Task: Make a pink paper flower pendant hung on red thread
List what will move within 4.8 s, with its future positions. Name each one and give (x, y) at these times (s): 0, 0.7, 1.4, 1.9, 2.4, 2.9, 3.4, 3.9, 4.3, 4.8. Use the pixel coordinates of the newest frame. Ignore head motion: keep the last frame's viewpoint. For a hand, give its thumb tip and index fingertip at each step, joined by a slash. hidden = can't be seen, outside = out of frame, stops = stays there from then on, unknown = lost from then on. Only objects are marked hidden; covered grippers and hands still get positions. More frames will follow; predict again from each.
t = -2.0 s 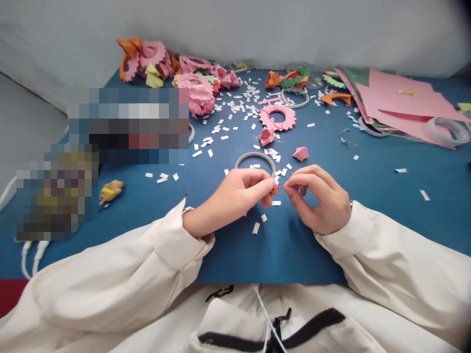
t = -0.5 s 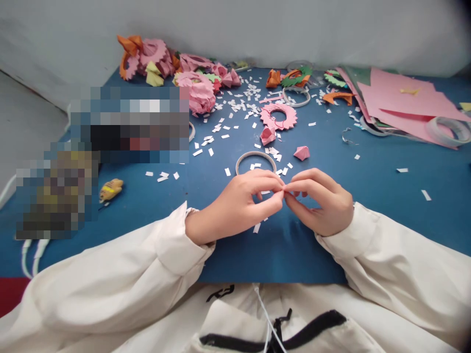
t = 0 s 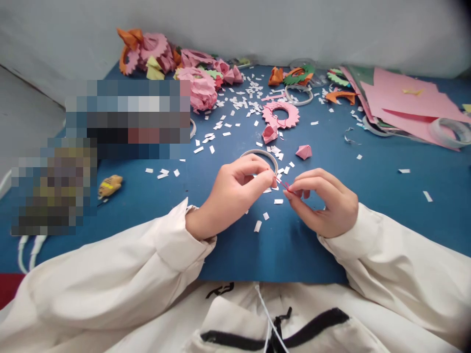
thin red thread: (285, 185) (289, 194) (288, 196) (291, 184) (286, 187) (285, 187) (285, 185) (284, 188) stops
left hand: (274, 174)/(277, 191) (293, 187)/(285, 194) (285, 199)/(306, 192) (281, 177)/(283, 195) (289, 188)/(286, 196) (283, 184)/(280, 193) (284, 186)/(281, 193) (280, 195)/(278, 200) stops

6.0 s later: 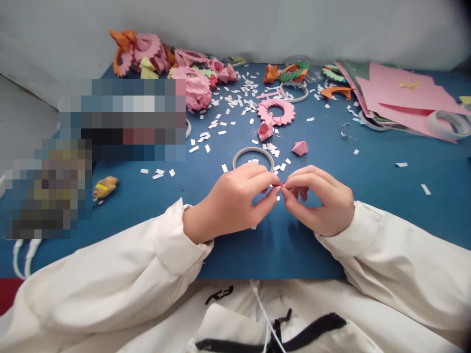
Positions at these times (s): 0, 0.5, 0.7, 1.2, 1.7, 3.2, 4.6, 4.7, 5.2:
left hand: (276, 191)/(278, 189) (278, 186)/(278, 191) (280, 186)/(279, 194) (280, 190)/(279, 198) (273, 188)/(274, 194) (273, 191)/(272, 199) (276, 188)/(278, 195) stops
right hand: (285, 191)/(285, 193) (287, 189)/(282, 173) (287, 187)/(279, 181) (288, 186)/(286, 184) (288, 190)/(288, 190) (285, 190)/(285, 190) (285, 190)/(285, 189) (285, 190)/(287, 193) (287, 189)/(284, 183)

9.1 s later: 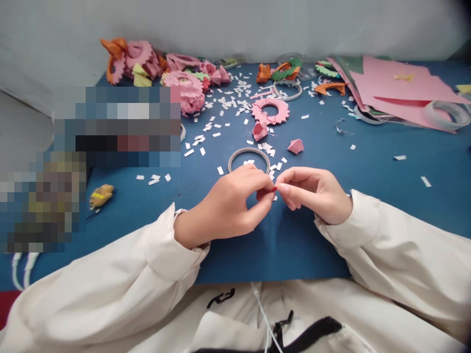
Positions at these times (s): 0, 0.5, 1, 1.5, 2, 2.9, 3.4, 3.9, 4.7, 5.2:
thin red thread: (274, 188) (274, 189) (273, 190) (272, 193) (270, 200) (270, 198) (270, 197) (269, 188) (271, 186) (280, 181)
right hand: (276, 186)/(277, 191) (276, 186)/(279, 191) (275, 187)/(278, 192) (274, 188)/(276, 194) (274, 189)/(277, 194) (273, 185)/(275, 187) (272, 189)/(272, 191) (275, 187)/(275, 190) (276, 188)/(273, 190) (287, 181)/(284, 189)

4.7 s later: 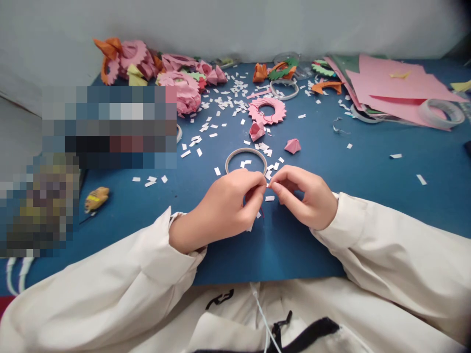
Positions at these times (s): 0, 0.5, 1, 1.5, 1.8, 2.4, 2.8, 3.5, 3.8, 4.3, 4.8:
thin red thread: (268, 186) (277, 181) (270, 183) (274, 190) (273, 186) (271, 184) (270, 182) (270, 186) (271, 185) (272, 186) (275, 185)
left hand: (262, 189)/(261, 199) (276, 179)/(275, 200) (264, 188)/(273, 186) (272, 189)/(274, 202) (276, 191)/(274, 203) (275, 188)/(275, 201) (274, 185)/(277, 197) (273, 187)/(274, 196) (274, 184)/(274, 198) (277, 185)/(274, 194) (272, 182)/(273, 191)
right hand: (273, 188)/(270, 190) (284, 181)/(281, 189) (276, 192)/(273, 194) (280, 193)/(277, 196) (281, 186)/(274, 189) (276, 185)/(271, 180) (283, 188)/(268, 178) (278, 190)/(268, 189) (280, 189)/(272, 193) (271, 195)/(277, 196) (278, 182)/(279, 193)

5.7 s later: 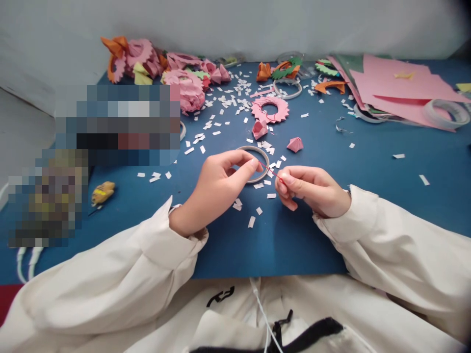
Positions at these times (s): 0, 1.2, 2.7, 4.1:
left hand: (261, 160)/(263, 172) (278, 189)/(277, 191) (281, 190)/(273, 209) (276, 178)/(273, 197)
right hand: (281, 176)/(286, 194) (274, 180)/(274, 185) (285, 185)/(283, 187) (286, 184)/(276, 178)

